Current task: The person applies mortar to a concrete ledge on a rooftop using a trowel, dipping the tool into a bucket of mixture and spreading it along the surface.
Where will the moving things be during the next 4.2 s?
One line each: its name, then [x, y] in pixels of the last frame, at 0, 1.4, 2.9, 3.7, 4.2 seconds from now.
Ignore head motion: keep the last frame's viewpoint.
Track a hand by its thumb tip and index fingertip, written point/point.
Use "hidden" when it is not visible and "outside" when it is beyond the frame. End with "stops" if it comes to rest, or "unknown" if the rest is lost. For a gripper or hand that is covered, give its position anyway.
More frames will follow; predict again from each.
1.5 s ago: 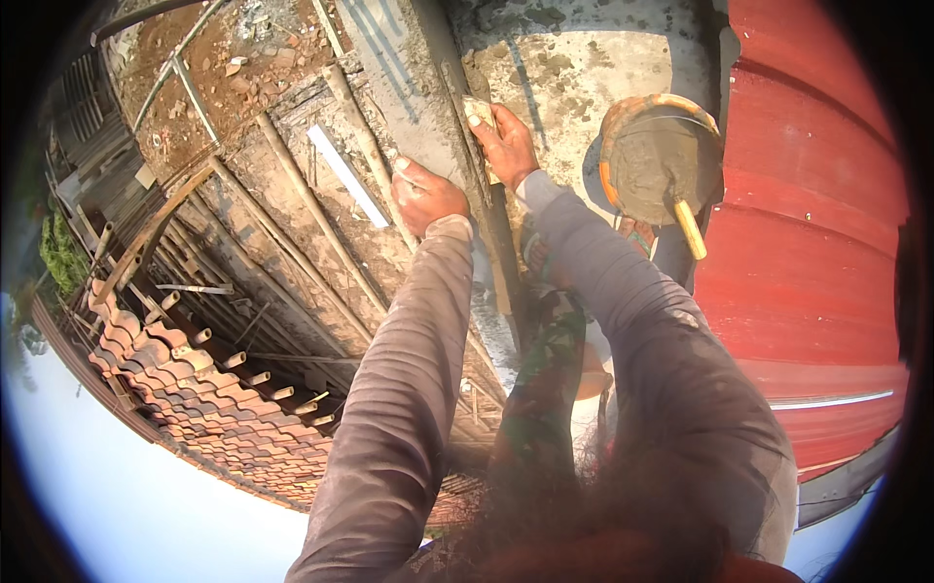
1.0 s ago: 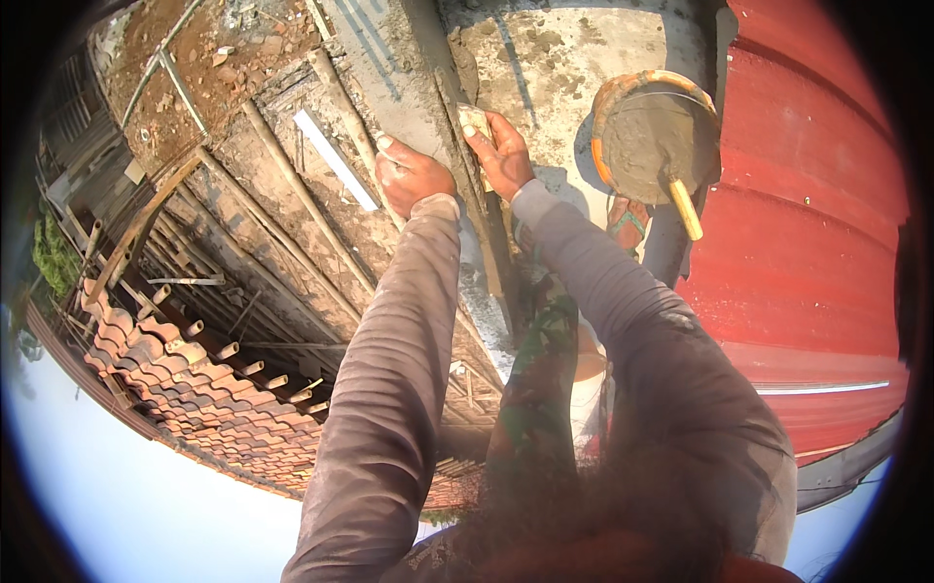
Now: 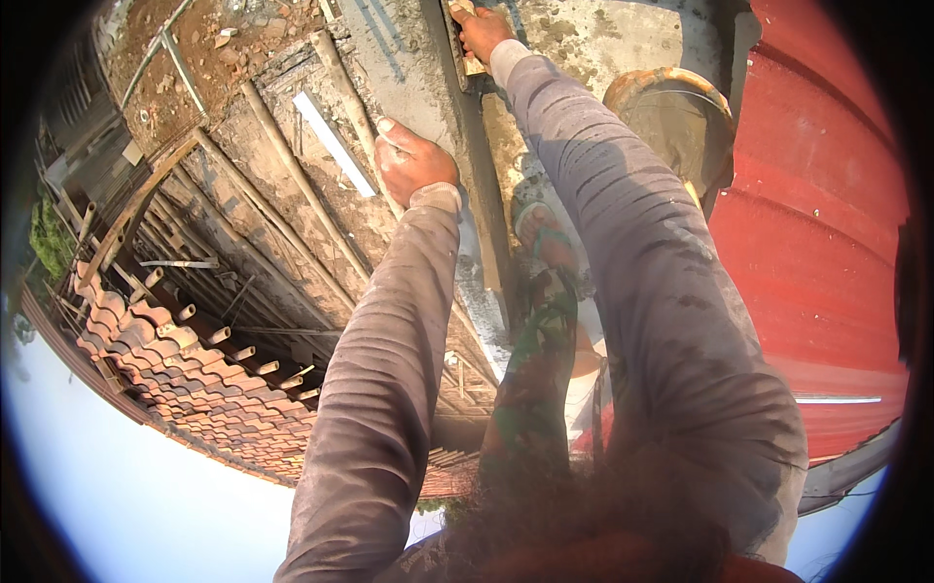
wooden plastering float: [464, 35] [482, 119] [480, 99] [497, 158] [500, 192]
right hand: [456, 10]/[467, 15] [470, 97]/[478, 90] [470, 78]/[479, 75] [489, 138]/[495, 136] [493, 173]/[498, 174]

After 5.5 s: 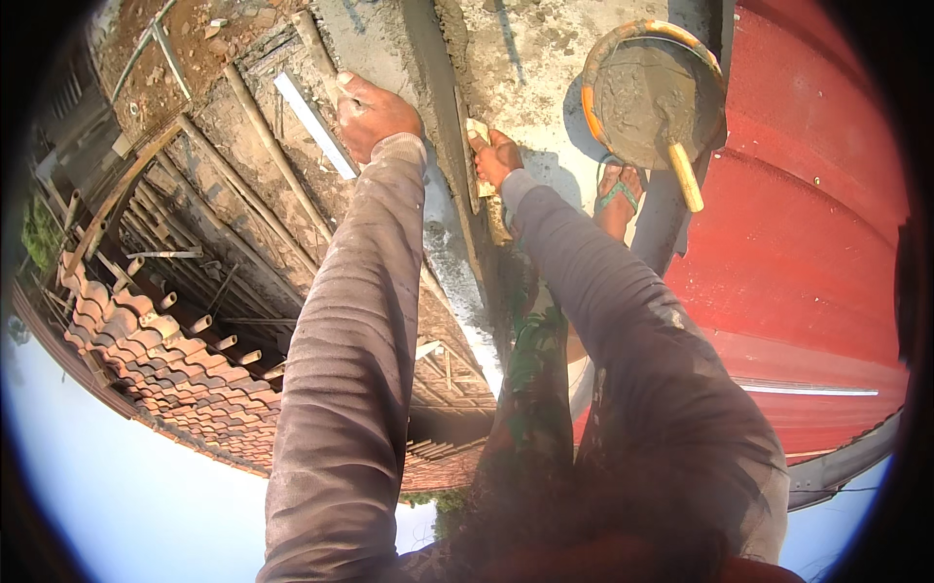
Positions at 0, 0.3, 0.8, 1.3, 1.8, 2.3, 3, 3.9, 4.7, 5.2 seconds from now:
wooden plastering float: [477, 154] [448, 69] [471, 103] [447, 74] [452, 94] [439, 11] [488, 201] [556, 169] [555, 156] [555, 156]
trowel with yellow handle: [676, 152] [676, 152] [676, 152] [676, 152] [676, 152] [676, 152] [676, 152] [676, 152] [673, 127] outside
right hand: [468, 135]/[475, 134] [437, 54]/[441, 40] [460, 84]/[477, 81] [435, 54]/[435, 46] [441, 78]/[443, 68] outside [480, 177]/[482, 178] [563, 198]/[574, 177] [671, 185]/[686, 173] outside

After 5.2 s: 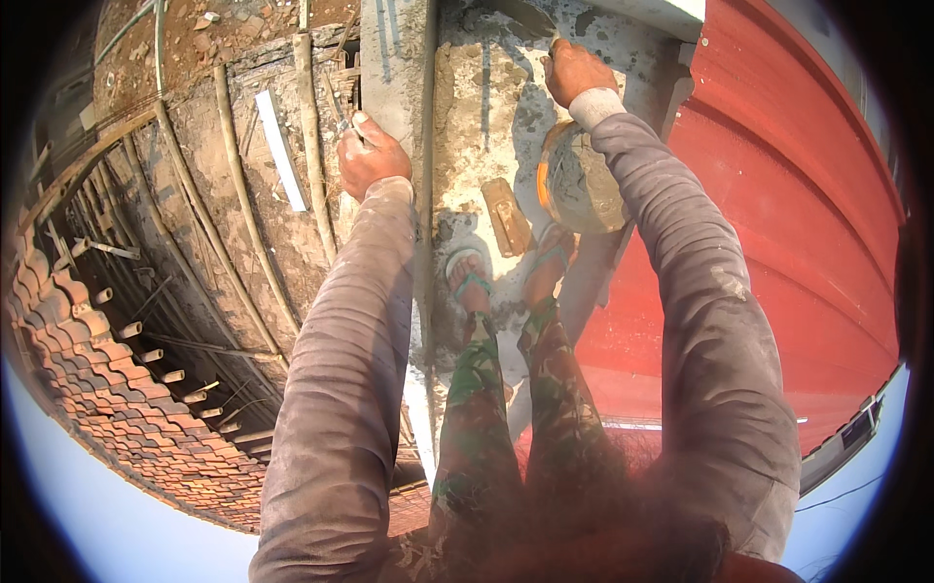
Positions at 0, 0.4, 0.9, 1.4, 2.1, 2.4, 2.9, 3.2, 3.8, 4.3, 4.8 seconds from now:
trowel with yellow handle: [534, 29] [505, 55] [485, 43] [490, 85] [504, 130] [469, 125] [452, 161] [541, 231] [489, 129] [471, 174] [475, 190]
left hand: [360, 118]/[356, 129] [360, 120]/[362, 138] [361, 120]/[357, 134] [360, 118]/[359, 130] [355, 115]/[361, 136] [354, 115]/[360, 136] [357, 112]/[360, 129] [350, 117]/[353, 138] [355, 116]/[358, 136] [371, 106]/[368, 126] [362, 136]/[340, 119]
right hand: [551, 61]/[564, 54] [537, 76]/[538, 65] [515, 73]/[515, 62] [490, 138]/[499, 122] [487, 157]/[501, 150] [464, 150]/[478, 143] [453, 190]/[461, 178] [523, 261]/[521, 253] [474, 168]/[491, 151] [479, 219]/[481, 202] [470, 217]/[480, 206]

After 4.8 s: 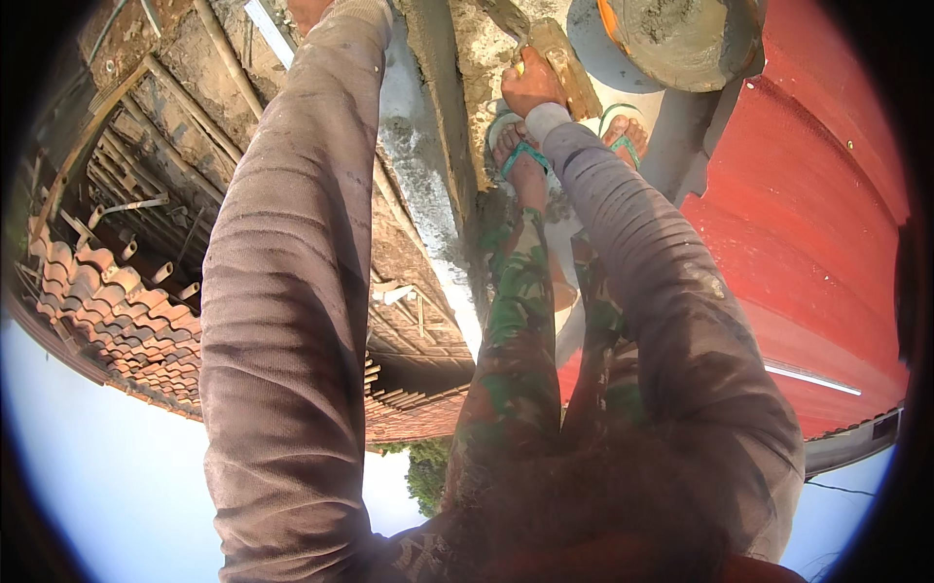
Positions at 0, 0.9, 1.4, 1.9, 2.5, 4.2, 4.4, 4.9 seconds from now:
trowel with yellow handle: [512, 32] [506, 144] [701, 78] [684, 26] outside [693, 88] stops
orange water bucket: [563, 299] [563, 299] [563, 299] [563, 299] [563, 299] [410, 472] [416, 450] [444, 466]
left hand: outside outside [362, 188]/[352, 178] [564, 398]/[572, 391] [539, 317]/[550, 320] [404, 455]/[422, 450] [418, 447]/[430, 434] [442, 454]/[450, 428]
right hand: [512, 69]/[524, 57] [508, 176]/[503, 169] [693, 119]/[716, 107] [679, 35]/[693, 42] [707, 28]/[720, 18] [373, 387]/[395, 393] [320, 398]/[361, 414] [340, 373]/[344, 337]

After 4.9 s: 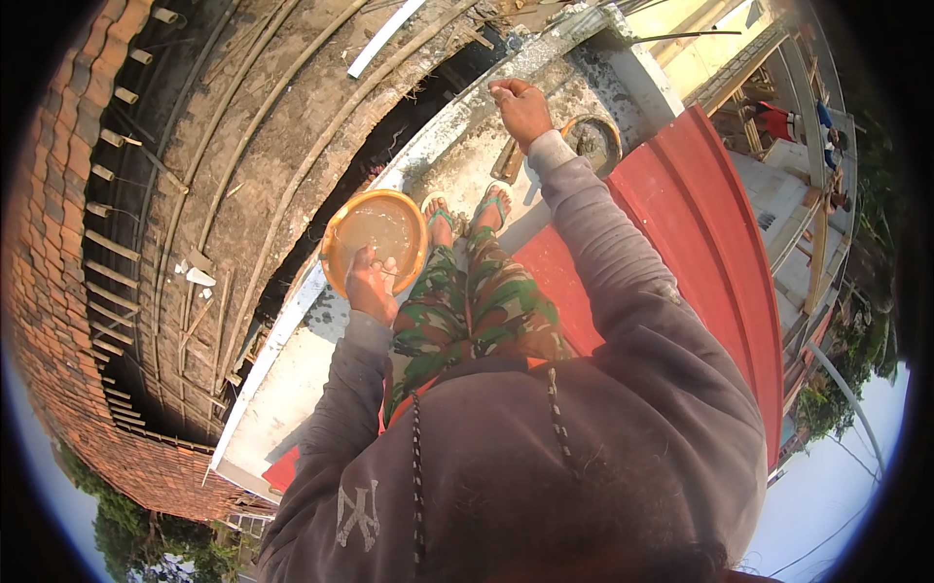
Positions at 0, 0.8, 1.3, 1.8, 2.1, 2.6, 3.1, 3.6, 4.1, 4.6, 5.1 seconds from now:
orange water bucket: [375, 245] [375, 248] [328, 329] [360, 312] [346, 308] [299, 376] [301, 372] [316, 336] [299, 383] [316, 364] [311, 354]
left hand: [365, 247]/[369, 244] [352, 277]/[362, 278] [314, 338]/[321, 337] [331, 338]/[344, 337] [328, 332]/[337, 332] [296, 378]/[303, 370] [292, 406]/[304, 393] [307, 358]/[313, 355] [293, 387]/[299, 380] [300, 392]/[307, 385] [302, 367]/[307, 363]
right hand: [494, 90]/[491, 91] [411, 150]/[407, 171] [467, 98]/[465, 98] [349, 263]/[353, 278] [366, 212]/[367, 230] [380, 197]/[379, 190] [318, 318]/[326, 322] [356, 218]/[355, 230] [346, 244]/[353, 238] [313, 323]/[317, 334] [347, 236]/[343, 234]

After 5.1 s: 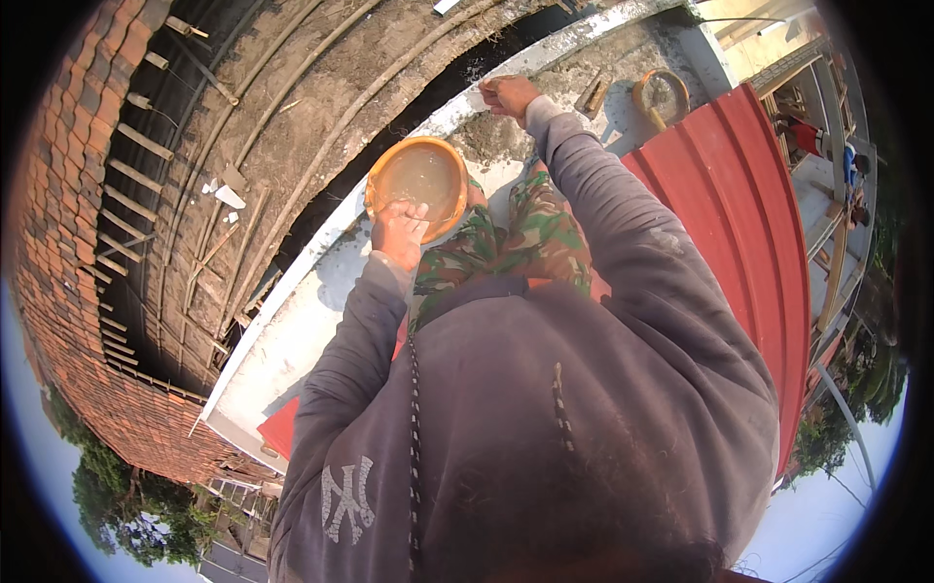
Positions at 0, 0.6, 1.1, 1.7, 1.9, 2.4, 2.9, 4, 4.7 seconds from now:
orange water bucket: [417, 189] [433, 196] [470, 173] [405, 226] [415, 215] [413, 207] [382, 265] [386, 266] hidden
left hand: [401, 204]/[404, 205] [406, 227]/[410, 222] [434, 197]/[438, 199] [395, 237]/[401, 232] [392, 252]/[403, 245] [399, 238]/[404, 238] [378, 286]/[382, 287] [376, 249]/[372, 244] [471, 79]/[461, 80]
right hand: [485, 86]/[476, 87] [419, 190]/[432, 188] [527, 68]/[522, 83] [464, 125]/[464, 128] [412, 207]/[423, 202] [428, 131]/[428, 146] [568, 32]/[559, 43] [600, 140]/[603, 144] [659, 122]/[659, 120]

